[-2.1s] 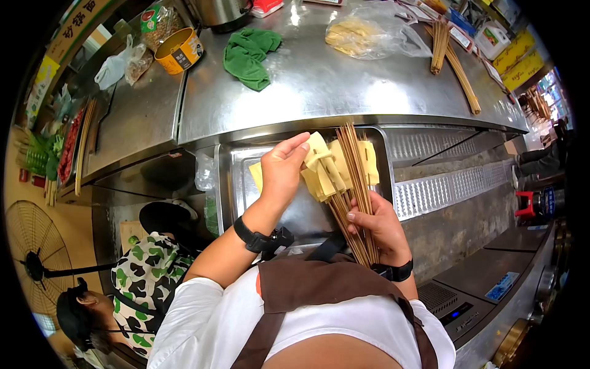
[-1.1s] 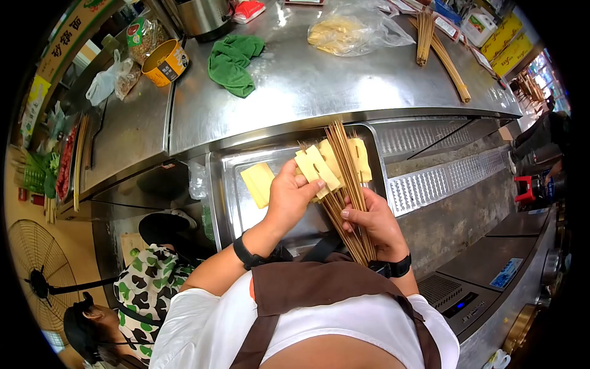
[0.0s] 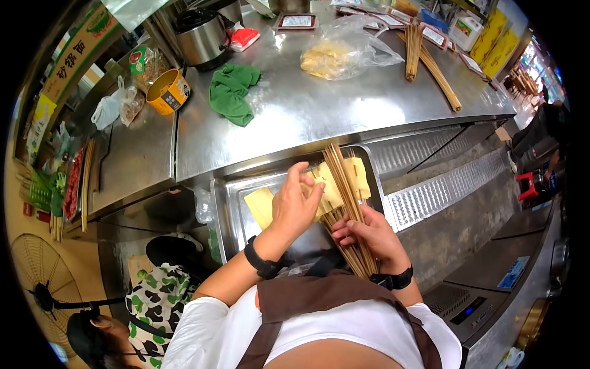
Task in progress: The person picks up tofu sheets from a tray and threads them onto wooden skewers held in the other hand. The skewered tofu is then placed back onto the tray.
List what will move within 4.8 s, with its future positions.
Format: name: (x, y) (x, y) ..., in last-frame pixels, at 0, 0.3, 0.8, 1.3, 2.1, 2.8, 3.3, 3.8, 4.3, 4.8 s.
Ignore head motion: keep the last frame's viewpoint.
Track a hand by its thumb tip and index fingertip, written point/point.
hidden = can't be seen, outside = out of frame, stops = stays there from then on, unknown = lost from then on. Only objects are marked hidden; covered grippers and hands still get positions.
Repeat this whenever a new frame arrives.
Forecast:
yellow tofu sheet: (260, 207) (260, 207) (260, 207) (265, 210) (270, 208) (277, 172) (293, 163) (297, 166) (293, 166) (301, 174)
left hand: (322, 187)/(305, 170) (329, 176)/(328, 178) (324, 178)/(323, 180) (260, 213)/(262, 206) (263, 205)/(264, 204) (268, 165)/(276, 163) (287, 158)/(287, 155) (295, 171)/(283, 156) (292, 161)/(288, 146) (301, 172)/(298, 159)
right hand: (350, 222)/(344, 219) (346, 225)/(343, 220) (346, 222)/(343, 219) (343, 221)/(341, 220) (344, 221)/(344, 219) (341, 227)/(345, 222) stops

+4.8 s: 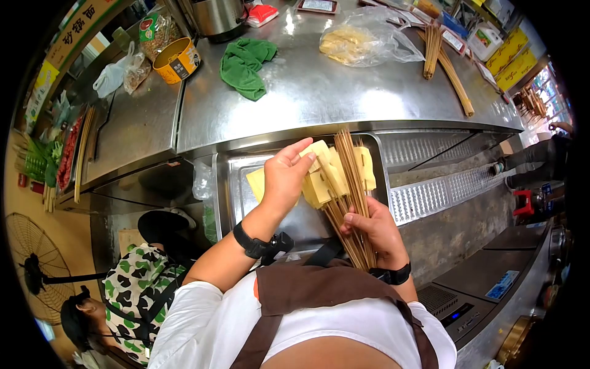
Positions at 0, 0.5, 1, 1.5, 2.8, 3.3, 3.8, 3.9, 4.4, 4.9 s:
yellow tofu sheet: (317, 155) (320, 162) (320, 150) (318, 152) (324, 160) (324, 163) (324, 172) (324, 173) (327, 173) (329, 172)
left hand: (312, 154)/(310, 140) (317, 161)/(315, 147) (309, 146)/(310, 134) (312, 152)/(310, 136) (314, 155)/(315, 146) (330, 182)/(314, 156) (336, 194)/(328, 169) (337, 196)/(331, 171) (336, 180)/(333, 167) (336, 177)/(325, 173)

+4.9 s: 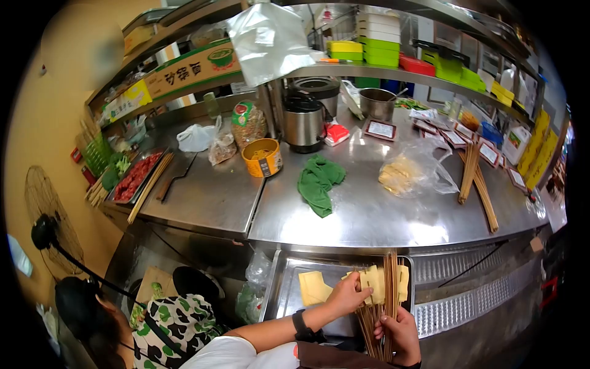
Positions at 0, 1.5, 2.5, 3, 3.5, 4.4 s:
yellow tofu sheet: (321, 292) hidden (334, 269) (359, 258) (362, 263) (365, 270)
left hand: (371, 289)/(363, 284) (340, 289)/(341, 284) (330, 259)/(335, 259) (355, 252)/(358, 249) (360, 264)/(361, 254) (359, 264)/(360, 257)

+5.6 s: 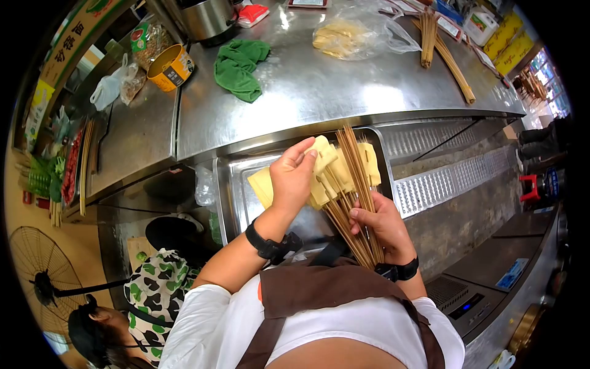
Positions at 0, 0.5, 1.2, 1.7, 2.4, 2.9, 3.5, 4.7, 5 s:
yellow tofu sheet: (322, 154) (323, 160) (327, 165) (330, 167) (333, 170) (327, 176) stops
left hand: (314, 151)/(313, 139) (329, 173)/(308, 147) (337, 175)/(317, 144) (337, 176)/(326, 155) (337, 167)/(335, 164) (323, 179)/(325, 165) (311, 172)/(319, 165) (315, 170)/(309, 157) (322, 176)/(315, 157)

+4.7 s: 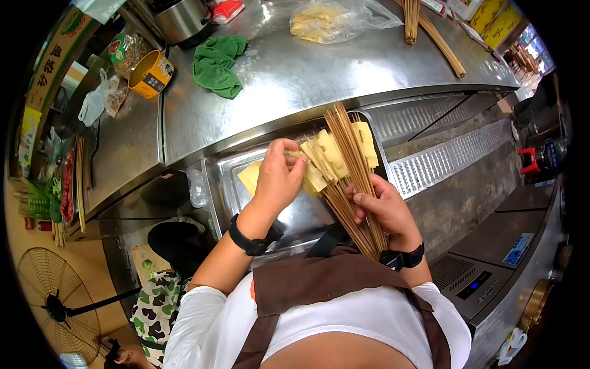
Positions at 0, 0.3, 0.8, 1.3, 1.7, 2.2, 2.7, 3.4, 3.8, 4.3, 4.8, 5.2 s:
yellow tofu sheet: (313, 163) (315, 163) (319, 159) (317, 155) (319, 155) (318, 157) (324, 155) (316, 157) (316, 149) (312, 160) (315, 160) hidden
left hand: (304, 160)/(297, 148) (312, 166)/(303, 147) (315, 162)/(300, 136) (320, 156)/(312, 141) (319, 152)/(313, 146) (313, 151)/(314, 150) (317, 150)/(313, 152) (309, 150)/(307, 155) (314, 152)/(315, 147) (316, 153)/(315, 147) (315, 155)/(307, 146) (329, 169)/(329, 159)
right hand: (356, 196)/(351, 189) (349, 200)/(350, 191) (351, 201)/(356, 189) (348, 200)/(353, 192) (350, 196)/(354, 191) (351, 197)/(354, 191) (349, 195)/(353, 191) (341, 199)/(346, 191) (350, 199)/(353, 186) (353, 194)/(356, 185) (348, 196)/(352, 186) (348, 197)/(351, 189)

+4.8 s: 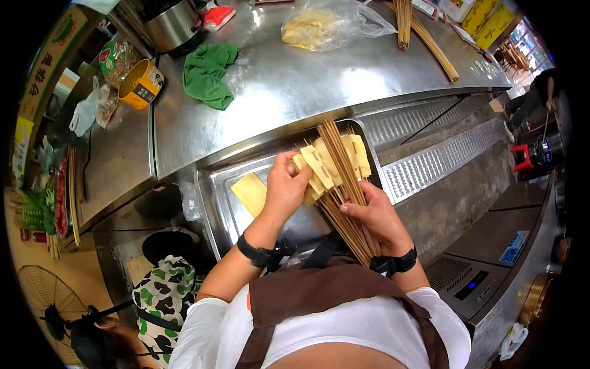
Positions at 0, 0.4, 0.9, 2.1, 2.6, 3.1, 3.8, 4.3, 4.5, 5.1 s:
yellow tofu sheet: (250, 193) (250, 193) (250, 193) (250, 193) (260, 197) (260, 158) (275, 137) (287, 138) (292, 140) (296, 147)
left hand: (309, 166)/(300, 156) (323, 181)/(323, 171) (317, 172)/(309, 156) (252, 201)/(256, 191) (251, 198)/(252, 196) (243, 153)/(249, 153) (273, 132)/(270, 128) (283, 135)/(283, 129) (293, 145)/(291, 135) (292, 146)/(293, 133)

